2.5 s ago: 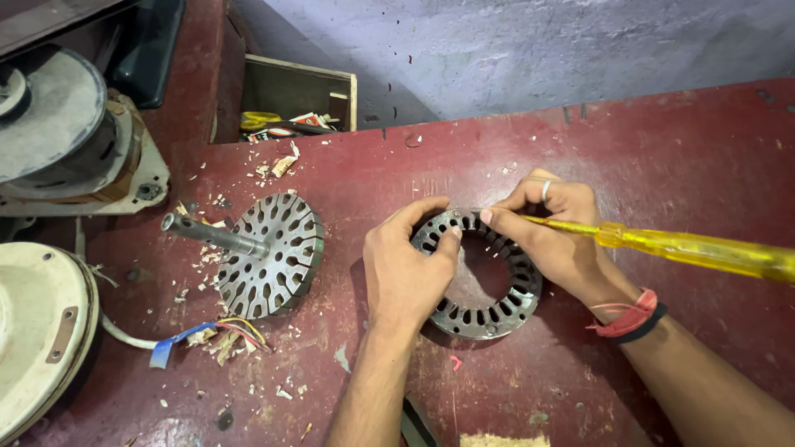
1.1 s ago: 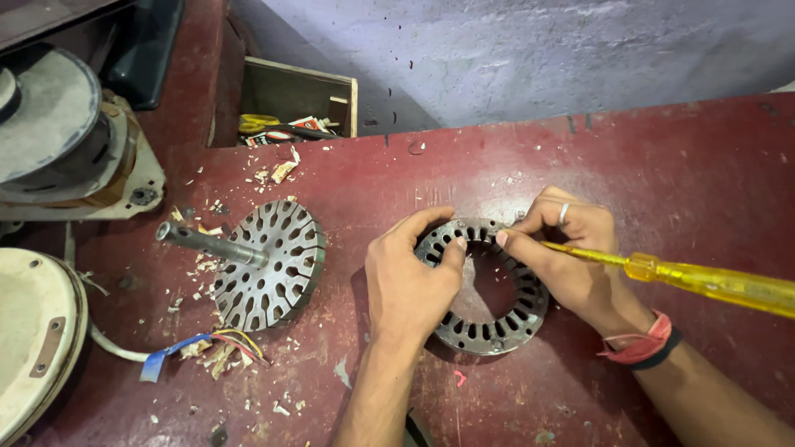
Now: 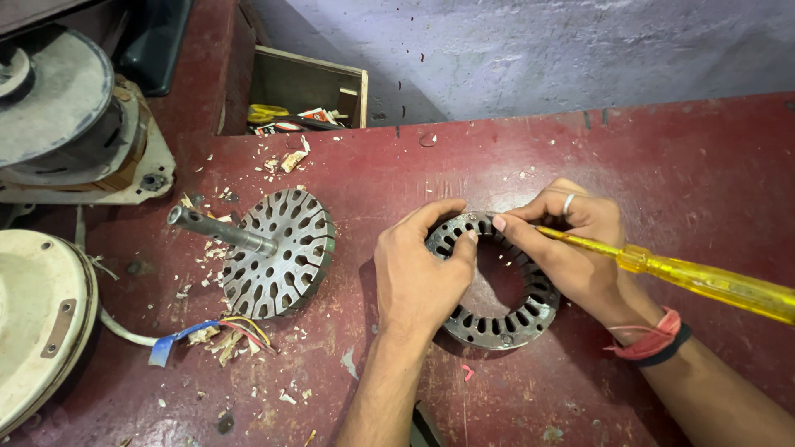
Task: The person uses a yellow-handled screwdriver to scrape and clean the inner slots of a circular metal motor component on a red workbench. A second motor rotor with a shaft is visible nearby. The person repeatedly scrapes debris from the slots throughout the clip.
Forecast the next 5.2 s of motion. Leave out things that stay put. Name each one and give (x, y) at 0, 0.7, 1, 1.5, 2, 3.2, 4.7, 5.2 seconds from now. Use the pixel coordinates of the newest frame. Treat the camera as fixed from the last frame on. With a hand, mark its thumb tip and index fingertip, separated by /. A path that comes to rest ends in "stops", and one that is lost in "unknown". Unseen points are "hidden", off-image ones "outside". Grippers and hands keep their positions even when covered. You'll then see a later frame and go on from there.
yellow-handled screwdriver: (652, 264) (666, 271) (675, 280) (658, 244) (581, 97) (569, 91) (562, 96) (560, 95)
right hand: (505, 225)/(511, 225) (502, 222)/(511, 225) (512, 216)/(518, 220) (518, 211)/(514, 191) (500, 192)/(496, 198) (497, 190)/(499, 198) (492, 201)/(497, 207) (494, 196)/(499, 201)

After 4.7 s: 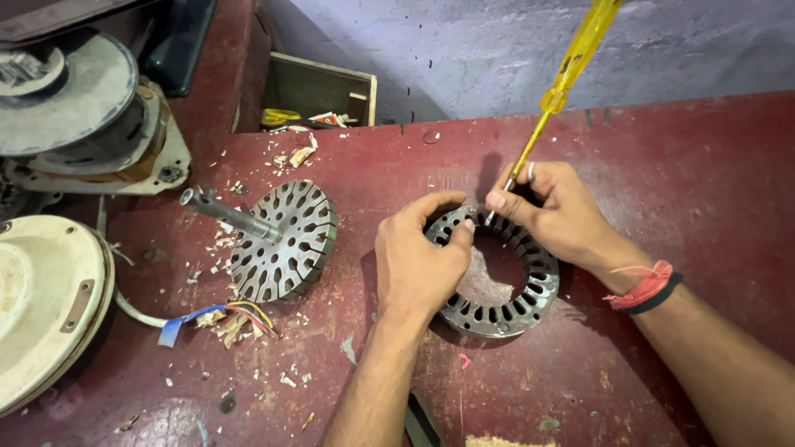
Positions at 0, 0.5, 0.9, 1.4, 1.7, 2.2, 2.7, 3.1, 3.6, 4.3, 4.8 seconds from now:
right hand: (490, 198)/(494, 204) (492, 194)/(497, 199) (492, 200)/(494, 203) (487, 200)/(490, 204) (486, 191)/(490, 202) (486, 184)/(491, 193) (488, 178)/(491, 191) (484, 191)/(485, 199) (486, 190)/(486, 197) (489, 188)/(489, 197) (482, 196)/(481, 199)

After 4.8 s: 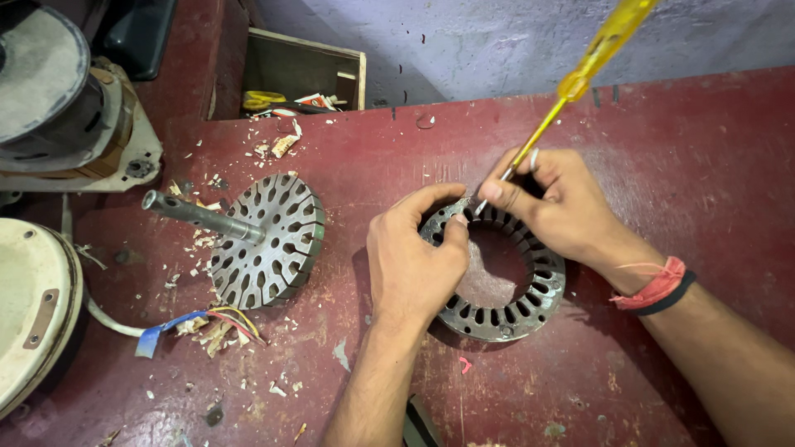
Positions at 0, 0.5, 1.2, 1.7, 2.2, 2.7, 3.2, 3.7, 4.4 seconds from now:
yellow-handled screwdriver: (571, 88) (565, 93) (527, 81) (536, 82) (493, 78) (483, 81) (486, 85) (491, 81) (614, 65)
right hand: (483, 190)/(482, 194) (481, 198)/(485, 204) (478, 185)/(494, 195) (476, 183)/(485, 193) (467, 181)/(477, 196) (464, 188)/(480, 193) (463, 190)/(482, 195) (466, 188)/(484, 195) (539, 144)/(535, 143)

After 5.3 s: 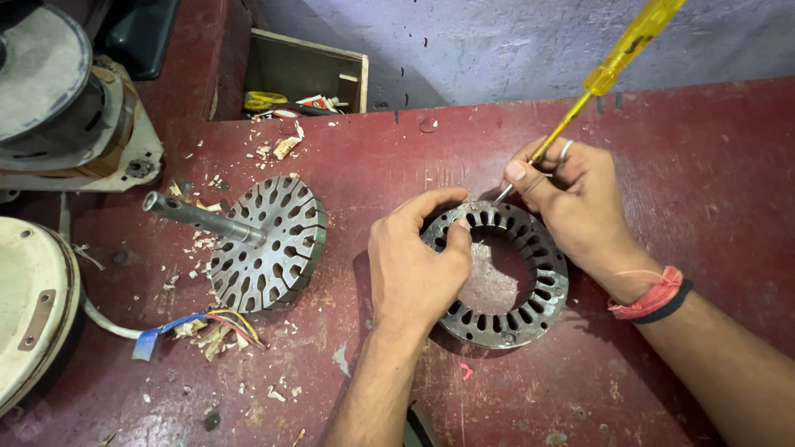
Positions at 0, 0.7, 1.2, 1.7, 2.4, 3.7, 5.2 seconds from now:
yellow-handled screwdriver: (596, 84) (643, 112) (645, 107) (652, 109) (653, 132) (667, 177) (661, 189)
right hand: (509, 165)/(510, 171) (519, 174)/(532, 174) (506, 181)/(523, 182) (511, 181)/(525, 185) (510, 190)/(520, 190) (512, 203)/(529, 208) (507, 202)/(527, 210)

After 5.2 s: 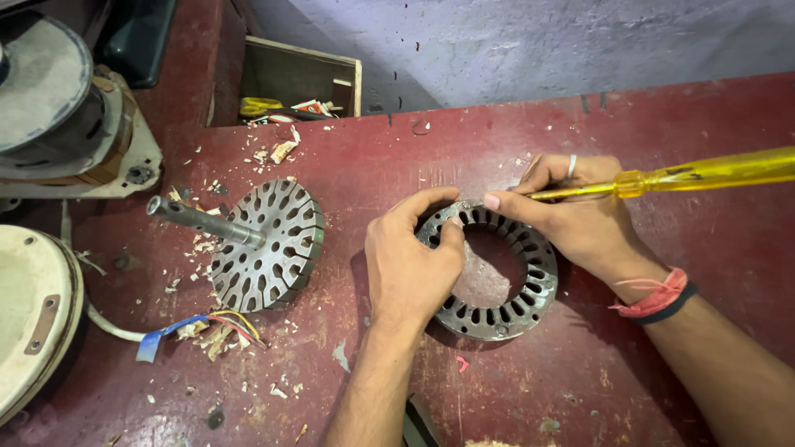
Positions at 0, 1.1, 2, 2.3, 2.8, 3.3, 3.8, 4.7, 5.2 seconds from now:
yellow-handled screwdriver: (646, 183) (653, 184) (654, 198) (657, 199) (659, 198) (661, 193) (657, 194) (666, 219) (653, 232)
left hand: (451, 222)/(451, 193) (450, 223)/(451, 193) (453, 221)/(454, 193) (453, 223)/(453, 193) (454, 222)/(455, 193) (455, 224)/(455, 193) (474, 242)/(466, 187) (467, 240)/(449, 169) (467, 232)/(442, 166)
right hand: (498, 199)/(518, 206) (507, 195)/(534, 206) (501, 201)/(525, 212) (506, 202)/(530, 215) (506, 199)/(531, 216) (504, 201)/(525, 210) (500, 205)/(513, 210) (517, 214)/(528, 219) (507, 218)/(512, 221)

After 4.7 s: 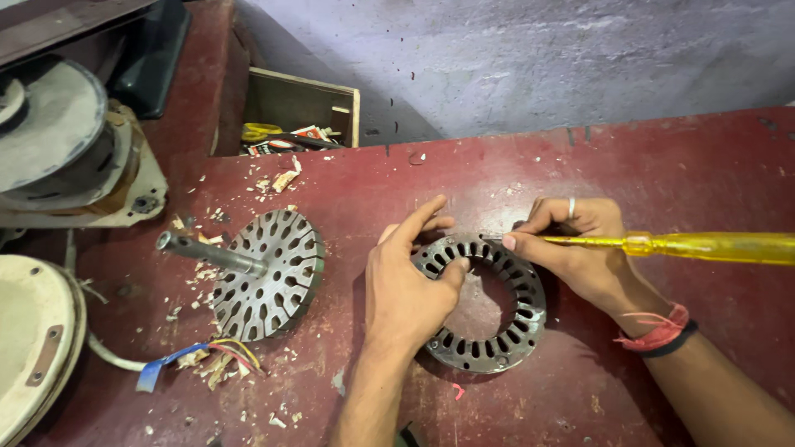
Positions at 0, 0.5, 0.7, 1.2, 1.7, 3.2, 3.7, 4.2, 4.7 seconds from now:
yellow-handled screwdriver: (646, 245) (635, 257) (645, 250) (637, 248) (635, 254) (639, 253) (627, 254) (633, 257) (627, 297)
left hand: (460, 266)/(442, 199) (460, 258)/(434, 196) (457, 257)/(429, 197) (459, 257)/(440, 209) (460, 257)/(443, 213) stops
right hand: (507, 240)/(518, 244) (498, 244)/(503, 247) (501, 242)/(514, 248) (498, 245)/(507, 249) (497, 242)/(504, 245) (496, 243)/(504, 247) (489, 242)/(499, 245) (490, 240)/(505, 248) (486, 254)/(503, 257)

